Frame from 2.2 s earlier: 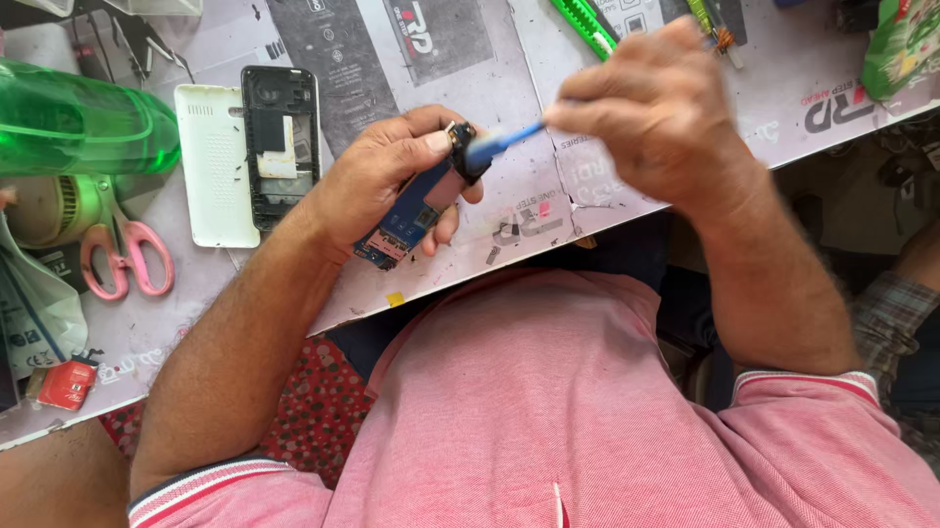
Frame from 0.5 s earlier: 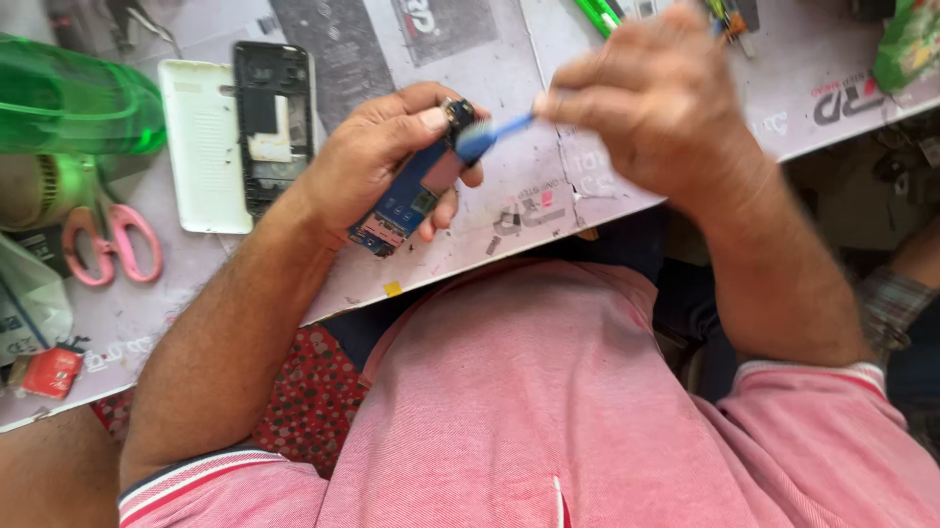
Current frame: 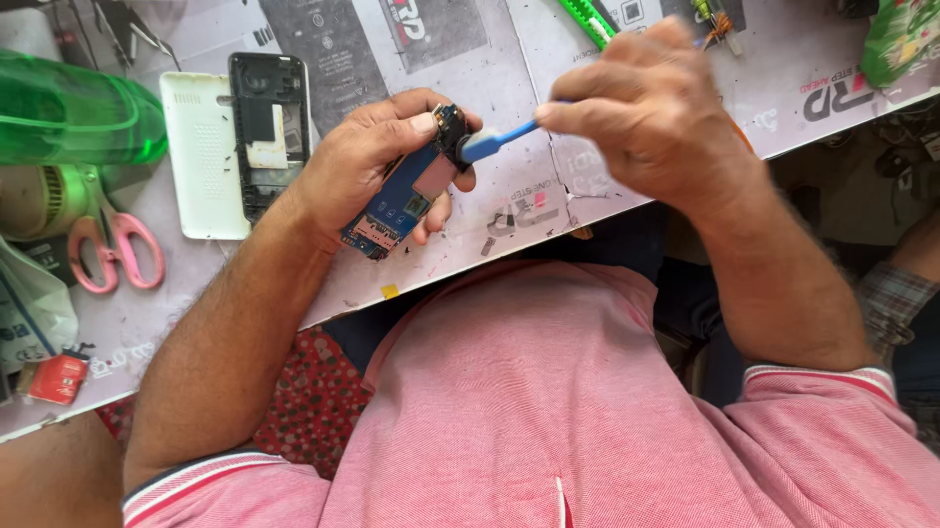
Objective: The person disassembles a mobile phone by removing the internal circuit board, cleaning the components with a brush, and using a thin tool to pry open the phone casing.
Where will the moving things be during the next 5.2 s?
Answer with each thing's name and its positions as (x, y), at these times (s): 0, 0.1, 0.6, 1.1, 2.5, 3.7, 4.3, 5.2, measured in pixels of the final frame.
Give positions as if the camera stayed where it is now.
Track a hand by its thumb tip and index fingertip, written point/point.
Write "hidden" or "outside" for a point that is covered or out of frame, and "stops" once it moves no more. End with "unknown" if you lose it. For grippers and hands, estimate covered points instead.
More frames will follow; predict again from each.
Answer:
blue toothbrush: (536, 123) (543, 107) (544, 124) (533, 139) (658, 21) (662, 8) stops
green utility knife: (587, 18) (587, 18) (587, 18) (587, 18) (587, 18) (569, 80) (443, 108) (425, 141)
left hand: (425, 119)/(472, 127) (422, 119)/(471, 124) (417, 108)/(468, 116) (426, 108)/(475, 120) (380, 104)/(455, 103) (387, 113)/(456, 99) (399, 120)/(472, 117) (408, 134)/(471, 122)
right hand: (572, 108)/(552, 120) (579, 91)/(555, 104) (566, 106)/(557, 119) (557, 120)/(542, 133) (658, 58)/(677, 31) (579, 123)/(593, 80) (487, 151)/(473, 118) (449, 160)/(454, 137)

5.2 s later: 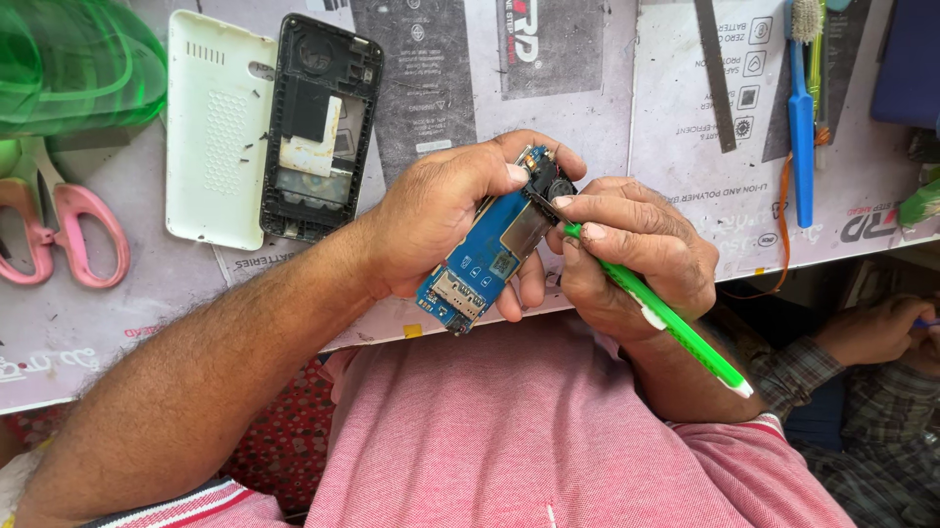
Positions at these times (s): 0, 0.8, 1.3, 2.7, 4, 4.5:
blue phone circuit board: (495, 242) (492, 238) (492, 249) (513, 167) (541, 153) (541, 146)
green utility knife: (651, 304) (644, 302) (698, 266) (680, 206) (684, 287) (659, 296)
left hand: (508, 168)/(579, 173) (511, 166)/(577, 169) (526, 135)/(569, 227) (557, 189)/(591, 147) (542, 181)/(546, 112) (532, 172)/(516, 129)
right hand: (562, 229)/(599, 226) (556, 223)/(588, 224) (609, 216)/(624, 167) (616, 200)/(578, 190) (582, 259)/(598, 237) (573, 250)/(585, 237)

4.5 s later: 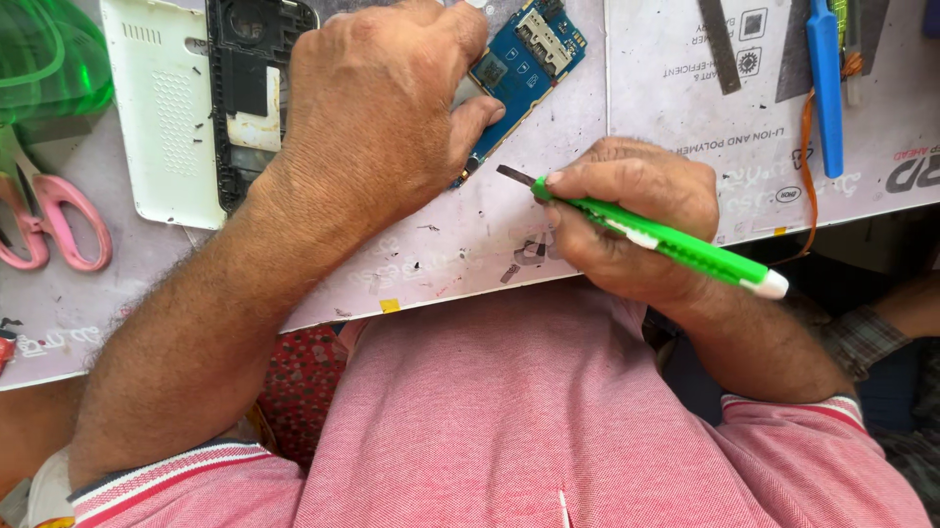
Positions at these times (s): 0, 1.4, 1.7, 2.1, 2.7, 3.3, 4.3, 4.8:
green utility knife: (654, 236) (606, 251) (607, 247) (653, 236) (638, 206) (656, 181) (641, 185) (635, 186)
left hand: (499, 111)/(469, 59) (504, 102)/(457, 60) (506, 101)/(462, 57) (505, 100)/(455, 59) (508, 92)/(462, 35) (516, 107)/(457, 59) stops
right hand: (551, 194)/(555, 174) (530, 203)/(541, 183) (537, 198)/(552, 180) (576, 185)/(586, 175) (623, 201)/(634, 131) (568, 163)/(578, 150) (531, 166)/(553, 167) (535, 168)/(555, 174)

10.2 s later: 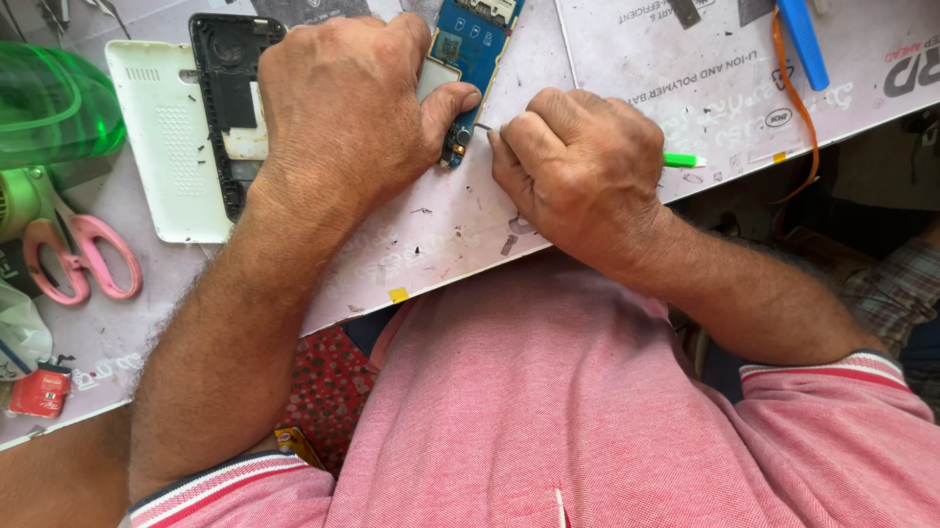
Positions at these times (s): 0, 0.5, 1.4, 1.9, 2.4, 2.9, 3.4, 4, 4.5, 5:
green utility knife: (596, 147) (596, 146) (599, 145) (598, 144) (600, 146) (601, 145) (603, 143) (682, 40) (654, 33) (651, 31)
left hand: (475, 98)/(407, 71) (480, 98)/(415, 65) (478, 100)/(411, 70) (478, 96)/(415, 62) (478, 97)/(412, 69) (477, 99)/(415, 65) (478, 100)/(415, 67) (443, 57)/(412, 63) (414, 38)/(395, 56) (423, 68)/(402, 35)
right hand: (500, 141)/(525, 153) (488, 141)/(522, 155) (493, 146)/(524, 153) (490, 147)/(524, 156) (494, 143)/(524, 150) (490, 146)/(521, 156) (498, 136)/(532, 152) (579, 42)/(609, 16) (592, 64)/(614, 31) (597, 59)/(613, 33)

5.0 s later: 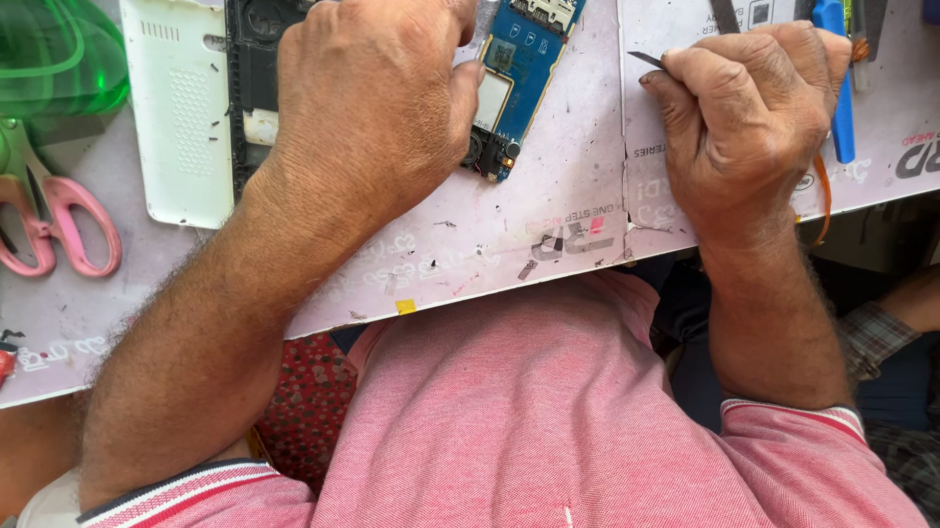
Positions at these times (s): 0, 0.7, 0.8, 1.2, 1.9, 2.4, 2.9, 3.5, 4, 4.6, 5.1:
blue phone circuit board: (511, 76) (511, 76) (511, 76) (523, 52) (512, 46) (510, 37) (518, 72) (519, 85) (516, 78) (517, 79) hidden
green utility knife: (712, 78) (742, 93) (735, 80) (731, 69) (746, 69) (742, 63) (740, 70) (739, 74) (702, 119) (679, 157) (685, 150)
left hand: (480, 69)/(467, 31) (440, 98)/(472, 59) (432, 98)/(467, 55) (430, 97)/(464, 58) (427, 48)/(422, 28) (449, 38)/(454, 13) (474, 136)/(550, 106) (485, 158)/(545, 96) (493, 172)/(545, 116) (516, 174)/(555, 118) unknown
right hand: (654, 95)/(672, 72) (698, 59)/(725, 35) (678, 68)/(713, 44) (676, 73)/(697, 44) (719, 64)/(742, 41) (715, 56)/(750, 27) (714, 69)/(740, 41) (718, 67)/(747, 40) (687, 102)/(694, 67) (578, 160)/(576, 137) (574, 148)/(575, 138)

